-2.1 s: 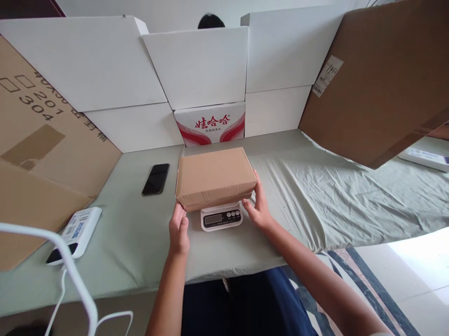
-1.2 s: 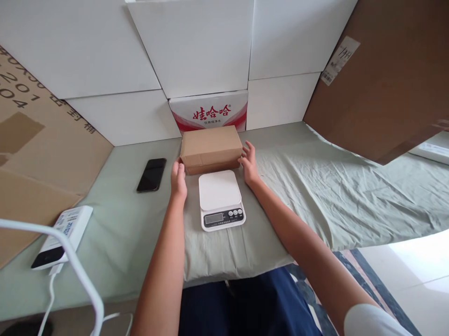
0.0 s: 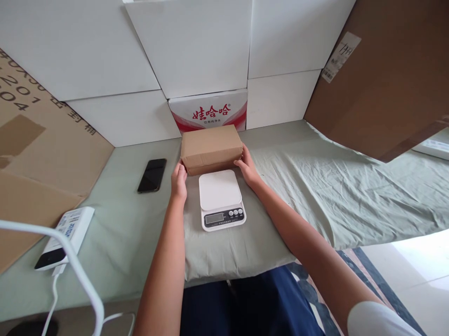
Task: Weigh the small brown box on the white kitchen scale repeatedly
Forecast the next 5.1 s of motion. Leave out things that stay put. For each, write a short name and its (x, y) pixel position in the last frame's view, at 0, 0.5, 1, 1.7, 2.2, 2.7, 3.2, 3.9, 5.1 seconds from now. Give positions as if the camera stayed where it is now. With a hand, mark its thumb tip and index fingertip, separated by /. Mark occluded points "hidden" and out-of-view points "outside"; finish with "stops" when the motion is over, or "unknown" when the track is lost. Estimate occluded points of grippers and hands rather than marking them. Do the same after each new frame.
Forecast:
small brown cardboard box: (212, 149) (210, 148) (216, 168) (214, 173) (215, 173) (216, 167) (210, 145) (212, 149) (214, 174)
left hand: (182, 164)/(186, 157) (182, 166)/(187, 159) (185, 208)/(183, 184) (179, 217)/(176, 192) (180, 218)/(178, 193) (173, 211)/(175, 185) (177, 164)/(185, 155) (170, 164)/(180, 156) (173, 220)/(179, 192)
right hand: (234, 162)/(237, 142) (233, 162)/(235, 142) (245, 190)/(251, 164) (246, 195)/(251, 171) (247, 194)/(251, 172) (248, 189)/(259, 157) (230, 159)/(238, 138) (239, 155)/(247, 136) (246, 199)/(254, 166)

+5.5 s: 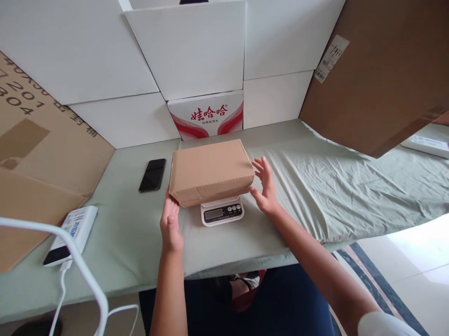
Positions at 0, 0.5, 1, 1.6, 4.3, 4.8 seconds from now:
small brown cardboard box: (211, 172) (204, 144) (211, 148) (211, 148) (210, 150) (208, 143)
left hand: (170, 215)/(174, 189) (163, 181)/(168, 162) (186, 164)/(187, 156) (184, 163)/(187, 158) (170, 164)/(172, 158) (183, 170)/(187, 163)
right hand: (248, 189)/(258, 158) (241, 168)/(245, 137) (230, 158)/(235, 139) (232, 158)/(238, 136) (240, 153)/(244, 136) (234, 163)/(243, 134)

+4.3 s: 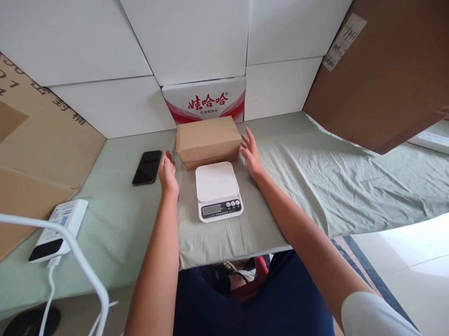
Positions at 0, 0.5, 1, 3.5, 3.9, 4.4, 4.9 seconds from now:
small brown cardboard box: (208, 142) (206, 134) (208, 165) (209, 131) (213, 165) stops
left hand: (166, 156)/(168, 150) (179, 163)/(183, 156) (177, 211)/(178, 185) (176, 159)/(183, 150) (176, 212)/(180, 186) (160, 211)/(156, 183) (173, 211)/(179, 187)
right hand: (241, 145)/(245, 127) (234, 156)/(245, 126) (242, 189)/(250, 155) (234, 155)/(245, 124) (246, 192)/(257, 158) (261, 181)/(277, 149) (250, 188)/(257, 156)

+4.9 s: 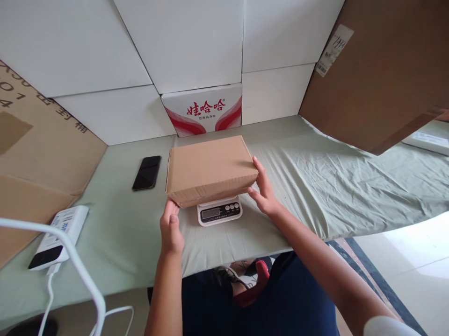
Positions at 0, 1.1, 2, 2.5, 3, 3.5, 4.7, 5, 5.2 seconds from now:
small brown cardboard box: (211, 170) (207, 146) (206, 161) (207, 168) (209, 168) (211, 169) (210, 146) stops
left hand: (172, 215)/(178, 191) (159, 162)/(162, 155) (165, 211)/(171, 182) (166, 213)/(171, 185) (168, 213)/(173, 186) (170, 209)/(178, 188) (162, 161)/(167, 153) (165, 161)/(172, 154) (172, 162)/(180, 155)
right hand: (248, 191)/(253, 159) (241, 148)/(250, 129) (242, 188)/(251, 153) (241, 189)/(248, 156) (248, 184)/(256, 152) (244, 188)/(249, 160) (240, 148)/(250, 129) (236, 153)/(243, 135) (232, 156)/(239, 135)

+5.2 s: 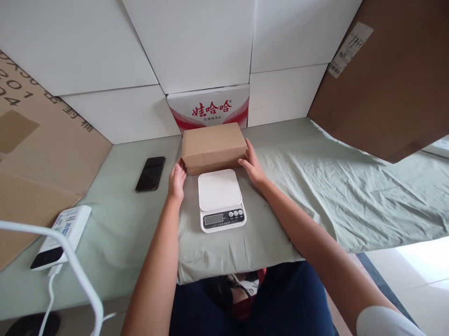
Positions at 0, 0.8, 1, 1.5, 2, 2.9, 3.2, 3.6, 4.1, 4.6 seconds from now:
small brown cardboard box: (214, 147) (214, 140) (219, 156) (217, 175) (214, 175) (217, 175) (218, 175) (216, 174) (213, 143) (214, 147)
left hand: (176, 164)/(184, 156) (183, 175)/(191, 163) (183, 202)/(190, 178) (179, 221)/(187, 195) (175, 220)/(173, 190) (176, 217)/(181, 192) (175, 218)/(178, 191) (178, 222)/(181, 193) (181, 163)/(185, 154) (157, 164)/(162, 155)
right hand: (238, 160)/(245, 138) (240, 168)/(253, 134) (246, 187)/(263, 150) (248, 202)/(260, 167) (252, 198)/(263, 164) (258, 192)/(261, 163) (260, 194)/(263, 164) (258, 197)/(259, 167) (234, 156)/(244, 133) (250, 150)/(262, 134)

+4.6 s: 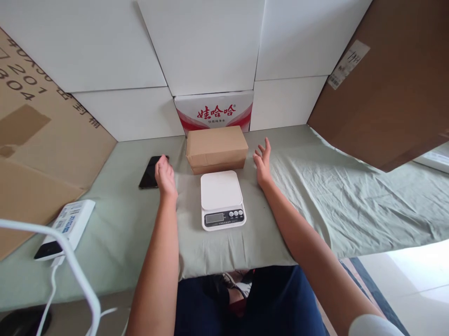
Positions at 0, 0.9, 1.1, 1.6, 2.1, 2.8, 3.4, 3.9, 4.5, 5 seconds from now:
small brown cardboard box: (217, 149) (216, 146) (217, 144) (219, 146) (220, 175) (219, 175) (220, 159) (215, 147) stops
right hand: (252, 154)/(263, 138) (235, 164)/(242, 143) (237, 165)/(245, 142) (243, 172)/(250, 148) (250, 205)/(258, 174) (261, 196)/(273, 168) (251, 184)/(257, 154) (234, 161)/(240, 141) (252, 155)/(255, 143) (238, 163)/(238, 144)

